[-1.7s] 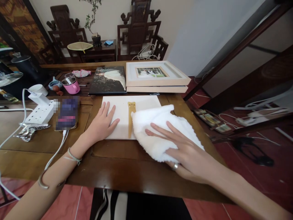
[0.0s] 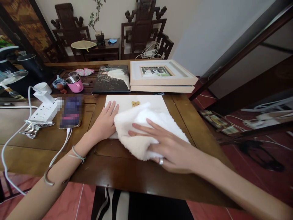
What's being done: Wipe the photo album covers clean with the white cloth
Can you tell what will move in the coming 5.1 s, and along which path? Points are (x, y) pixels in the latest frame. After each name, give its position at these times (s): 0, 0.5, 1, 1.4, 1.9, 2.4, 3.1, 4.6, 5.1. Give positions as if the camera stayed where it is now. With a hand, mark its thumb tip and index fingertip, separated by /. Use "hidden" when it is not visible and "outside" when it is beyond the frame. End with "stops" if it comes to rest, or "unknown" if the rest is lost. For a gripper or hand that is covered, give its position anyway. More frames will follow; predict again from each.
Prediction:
white fluffy cloth: (147, 130) (144, 108) (147, 115) (131, 113) (142, 107) (125, 97) (164, 127) (162, 122) (155, 110)
left hand: (119, 120)/(119, 107) (118, 117)/(118, 107) (118, 118)/(118, 107) (111, 101)/(112, 95) (117, 116)/(117, 106) stops
right hand: (149, 152)/(138, 152) (136, 123)/(127, 121) (144, 131)/(133, 130) (124, 133)/(116, 130) (137, 119)/(131, 118) (114, 97)/(114, 101) (169, 147)/(171, 154) (161, 143)/(164, 149) (156, 125)/(154, 128)

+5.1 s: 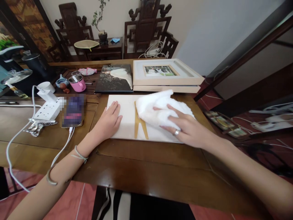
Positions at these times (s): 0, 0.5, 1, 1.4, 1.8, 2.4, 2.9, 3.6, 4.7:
white fluffy cloth: (161, 110) (168, 125) (160, 114) (161, 110) (168, 131) (167, 125) (168, 132) (167, 137) (167, 123)
right hand: (163, 126)/(160, 129) (169, 148)/(174, 153) (165, 132)/(167, 136) (159, 126)/(161, 130) (171, 157)/(177, 163) (163, 146)/(172, 153) (167, 154)/(176, 162) (170, 163)/(174, 171) (169, 143)/(172, 149)

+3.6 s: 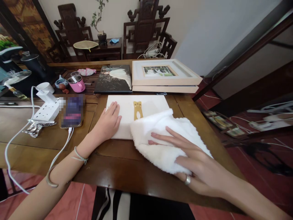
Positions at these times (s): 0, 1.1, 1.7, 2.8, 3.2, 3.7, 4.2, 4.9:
white fluffy cloth: (168, 141) (168, 126) (166, 124) (166, 122) (164, 112) (170, 135) (158, 105) (171, 142)
right hand: (171, 167)/(175, 175) (170, 146)/(173, 152) (164, 145)/(172, 152) (164, 139)/(170, 147) (161, 127)/(164, 131) (168, 157)/(175, 165) (156, 118)/(163, 122) (176, 166)/(182, 171)

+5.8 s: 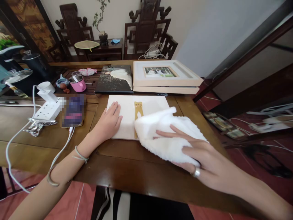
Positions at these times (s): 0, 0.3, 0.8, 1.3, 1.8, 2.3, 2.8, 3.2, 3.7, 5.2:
white fluffy cloth: (169, 136) (160, 115) (161, 116) (158, 120) (155, 112) (156, 111) (150, 129) (146, 108) (151, 128) (148, 108)
left hand: (120, 117)/(120, 106) (121, 117)/(120, 107) (120, 117)/(120, 106) (121, 117)/(121, 106) (120, 116)/(120, 106) (122, 117)/(122, 106) (118, 118)/(119, 107) (119, 117)/(119, 106) (119, 117)/(120, 106) (118, 108)/(116, 99)
right hand: (171, 157)/(180, 165) (162, 130)/(170, 136) (153, 129)/(158, 136) (156, 136)/(160, 142) (144, 123)/(143, 127) (149, 123)/(145, 125) (145, 148)/(136, 147) (141, 119)/(138, 120) (144, 147)/(134, 146) (136, 118)/(131, 114)

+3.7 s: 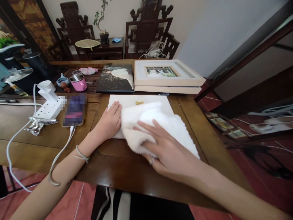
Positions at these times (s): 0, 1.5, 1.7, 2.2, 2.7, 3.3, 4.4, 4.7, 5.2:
white fluffy cloth: (154, 129) (150, 108) (145, 121) (163, 108) (172, 132) (149, 112) (171, 125) (169, 127) (159, 113)
left hand: (121, 117)/(121, 106) (120, 109)/(118, 99) (117, 103)/(117, 98) (123, 118)/(121, 107) (124, 119)/(123, 107) (124, 119)/(124, 107) (122, 119)/(120, 107) stops
right hand: (147, 148)/(136, 147) (138, 118)/(133, 115) (137, 143)/(128, 142) (160, 119)/(166, 126) (171, 150)/(173, 159) (138, 126)/(133, 127) (169, 142)/(180, 152) (175, 145)/(183, 154) (158, 126)/(173, 133)

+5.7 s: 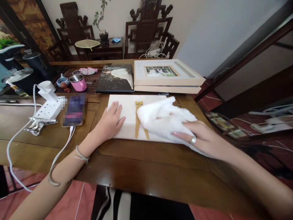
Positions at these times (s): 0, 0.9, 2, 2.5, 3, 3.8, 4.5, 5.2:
white fluffy cloth: (166, 120) (177, 129) (162, 141) (164, 118) (160, 116) (156, 113) (158, 128) (156, 142)
right hand: (170, 132)/(188, 142) (175, 147)/(183, 155) (173, 151)/(183, 161) (154, 131)/(153, 135) unknown

